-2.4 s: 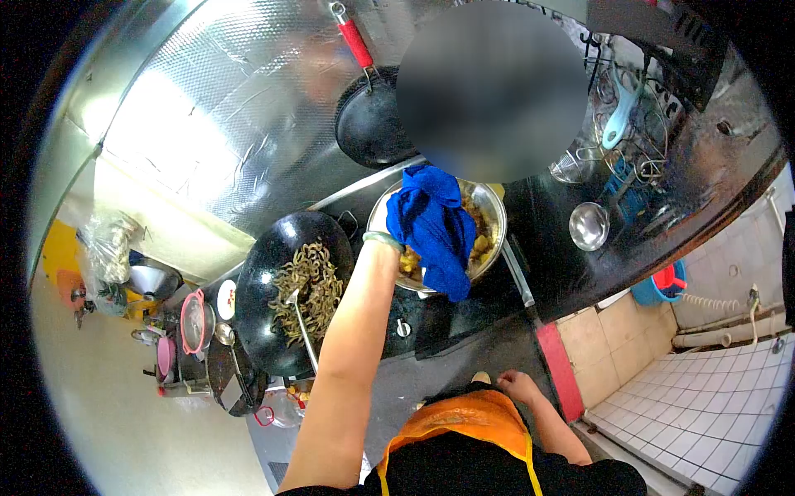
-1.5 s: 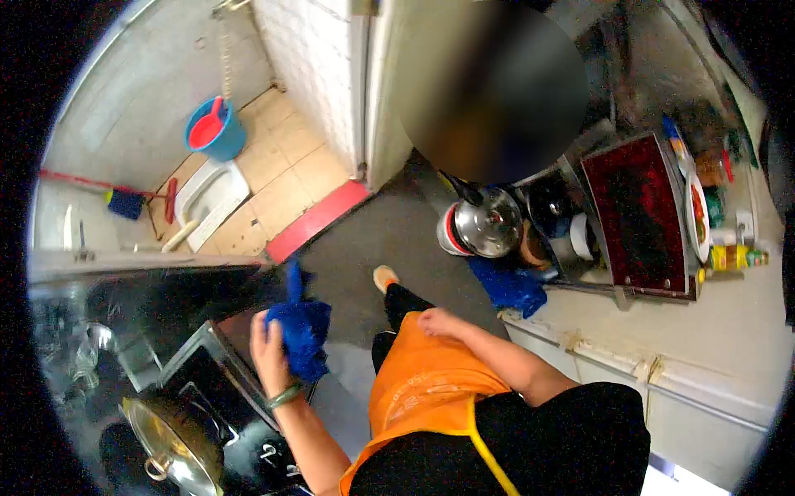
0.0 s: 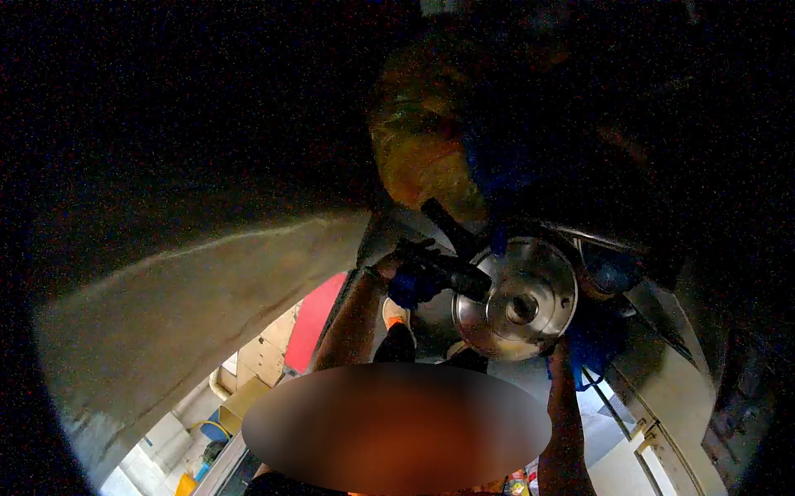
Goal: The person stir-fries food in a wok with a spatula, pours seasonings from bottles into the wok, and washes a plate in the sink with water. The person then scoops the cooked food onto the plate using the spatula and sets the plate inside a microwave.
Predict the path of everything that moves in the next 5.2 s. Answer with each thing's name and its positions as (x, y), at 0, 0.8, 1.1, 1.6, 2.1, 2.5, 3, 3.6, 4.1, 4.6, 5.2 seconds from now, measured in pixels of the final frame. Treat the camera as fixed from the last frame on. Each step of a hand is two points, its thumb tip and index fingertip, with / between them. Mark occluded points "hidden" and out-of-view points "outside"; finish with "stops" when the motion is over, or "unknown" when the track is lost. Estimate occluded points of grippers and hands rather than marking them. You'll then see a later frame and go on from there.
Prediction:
blue cloth: (415, 285) (437, 302) (406, 380) (364, 432) (383, 385) (378, 376) (388, 435) outside outside outside outside
steel pressure cooker: (515, 301) (519, 327) (511, 374) (405, 363) (421, 317) (418, 324) stops
white bucket with red lid: (471, 278) (471, 278) (471, 278) (506, 327) (482, 367) stops
left hand: (399, 254)/(395, 255) (417, 254)/(422, 256) (387, 327)/(407, 321) (339, 409)/(351, 400) (360, 363)/(367, 357) (346, 371)/(353, 362) (380, 424)/(392, 414) outside outside outside outside
right hand: (558, 333)/(551, 330) (555, 356)/(549, 349) (564, 389)/(559, 380) (465, 340)/(473, 327) (476, 287)/(489, 275) (470, 328)/(474, 315) (426, 426)/(427, 419) outside outside outside outside

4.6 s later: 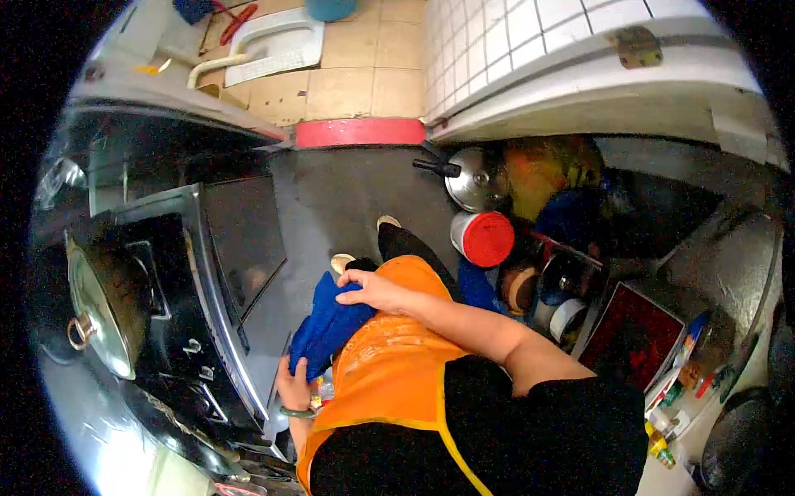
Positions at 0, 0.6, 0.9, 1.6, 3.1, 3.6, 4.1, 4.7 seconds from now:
blue cloth: (328, 325) (323, 313) (290, 303) (214, 377) (108, 352) (101, 369) (289, 460) outside
metal spatula with wooden handle: (208, 438) (208, 438) (208, 438) (208, 438) (208, 438) (208, 438) (210, 445) (179, 443)
left hand: (303, 359)/(299, 358) (303, 352)/(296, 349) (298, 382)/(285, 375) (198, 466)/(182, 444) (132, 394)/(126, 392) (156, 397)/(150, 393) (285, 465)/(273, 453) outside
right hand: (338, 300)/(337, 289) (365, 263)/(366, 256) (304, 192)/(294, 190) (253, 266)/(273, 264) (77, 364)/(68, 347) unknown

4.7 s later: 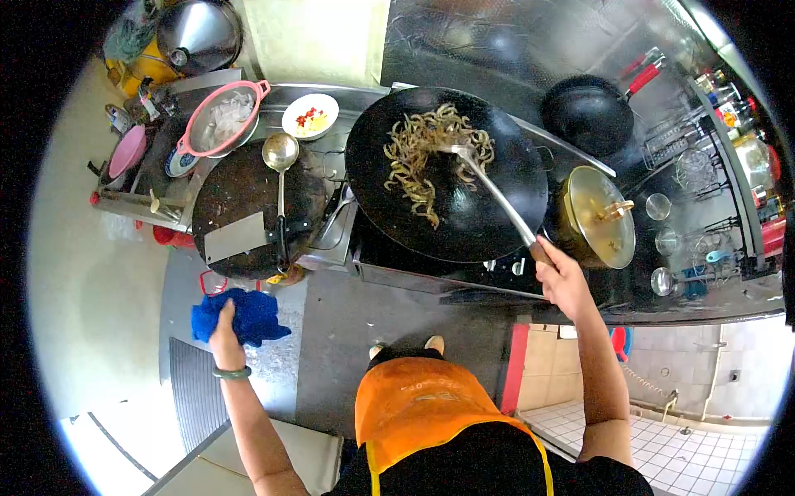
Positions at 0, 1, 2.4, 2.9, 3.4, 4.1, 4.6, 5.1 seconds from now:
blue cloth: (244, 316) (233, 201) stops
metal spatula with wooden handle: (502, 201) (536, 202) (539, 198) (507, 136) (561, 187) (536, 206) (515, 140) (489, 141)
left hand: (229, 304)/(229, 299) (217, 250)/(208, 240) (502, 280)/(500, 267) (504, 276)/(503, 265) (505, 272)/(503, 266) (502, 305)/(503, 292) (421, 354)/(420, 345) (402, 373)/(398, 365)
right hand: (539, 266)/(537, 241) (621, 209)/(603, 197) (607, 207)/(599, 196) (599, 163)/(585, 141) (631, 207)/(626, 193) (610, 216)/(605, 210) (594, 181)/(589, 162) (553, 165)/(557, 155)

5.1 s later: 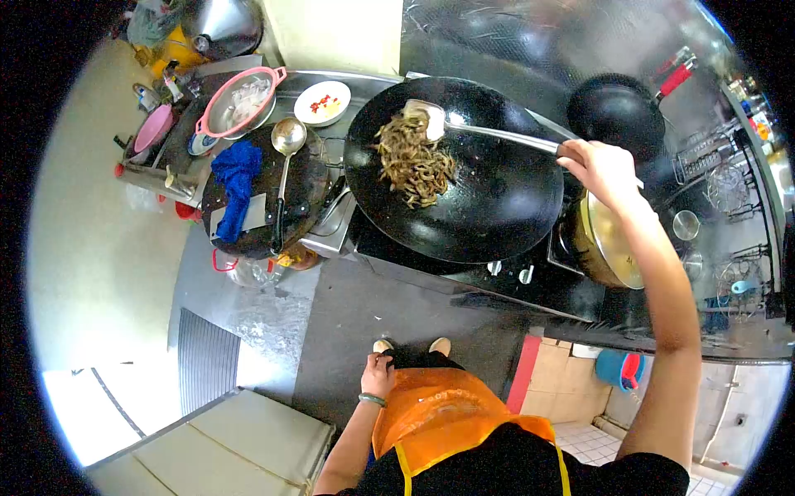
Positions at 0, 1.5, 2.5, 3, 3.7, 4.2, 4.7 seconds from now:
metal spatula with wooden handle: (499, 134) (492, 226) (481, 246) stops
left hand: (391, 369)/(388, 360) (364, 368)/(364, 359) (445, 321)/(446, 306) (440, 321)/(441, 303) (747, 273)/(749, 260) unknown
right hand: (563, 162)/(569, 151) (529, 276)/(508, 297) unknown

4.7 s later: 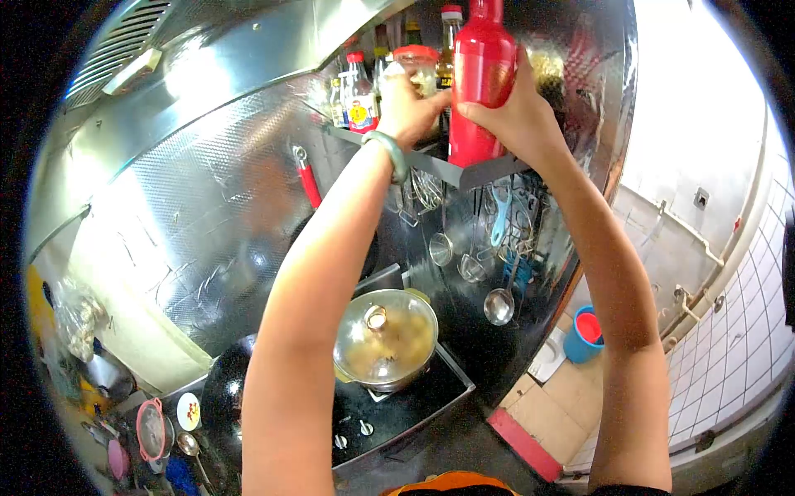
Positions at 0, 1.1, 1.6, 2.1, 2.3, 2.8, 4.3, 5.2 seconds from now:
glass cooking wine bottle: (446, 77) (412, 160) (330, 432) (306, 492) outside (305, 491) (248, 393) (251, 407)
red bottle cap: (451, 10) (368, 32) (215, 438) outside outside outside outside outside
left hand: (459, 91)/(429, 70) (422, 173)/(404, 148) (265, 434)/(261, 393) (252, 491)/(252, 492) outside outside outside outside
right hand: (462, 109)/(527, 50) (491, 107)/(498, 77) (366, 462)/(341, 399) outside/(296, 470) outside/(294, 477) outside/(285, 472) (269, 411)/(240, 378) (280, 421)/(247, 388)

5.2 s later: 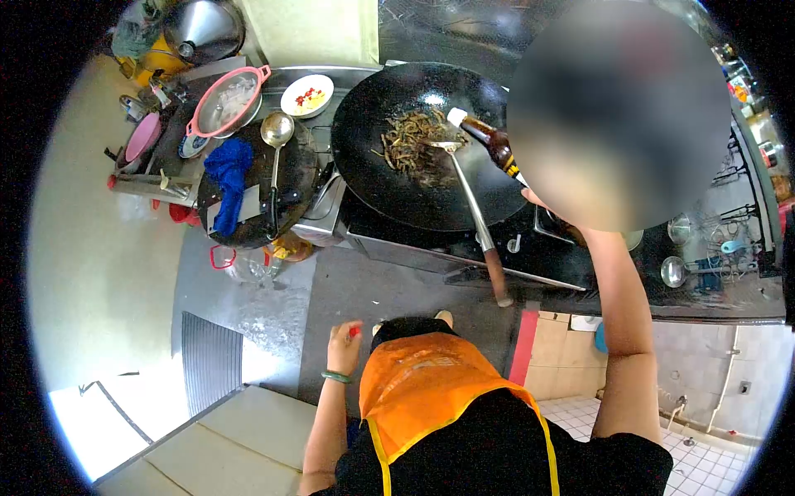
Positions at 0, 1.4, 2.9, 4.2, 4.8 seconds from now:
glass cooking wine bottle: (497, 146) (506, 114) (502, 136) (547, 178) (606, 263)
red bottle cap: (354, 330) (347, 337) (335, 307) (352, 237) (646, 197)
left hand: (358, 335)/(358, 324) (354, 343)/(349, 334) (336, 311)/(333, 307) (355, 248)/(348, 227) (641, 202)/(650, 189)
right hand: (533, 192)/(533, 130) (560, 195)/(570, 138) (516, 180)/(519, 121) (540, 216)/(564, 165) (589, 305)/(631, 250)

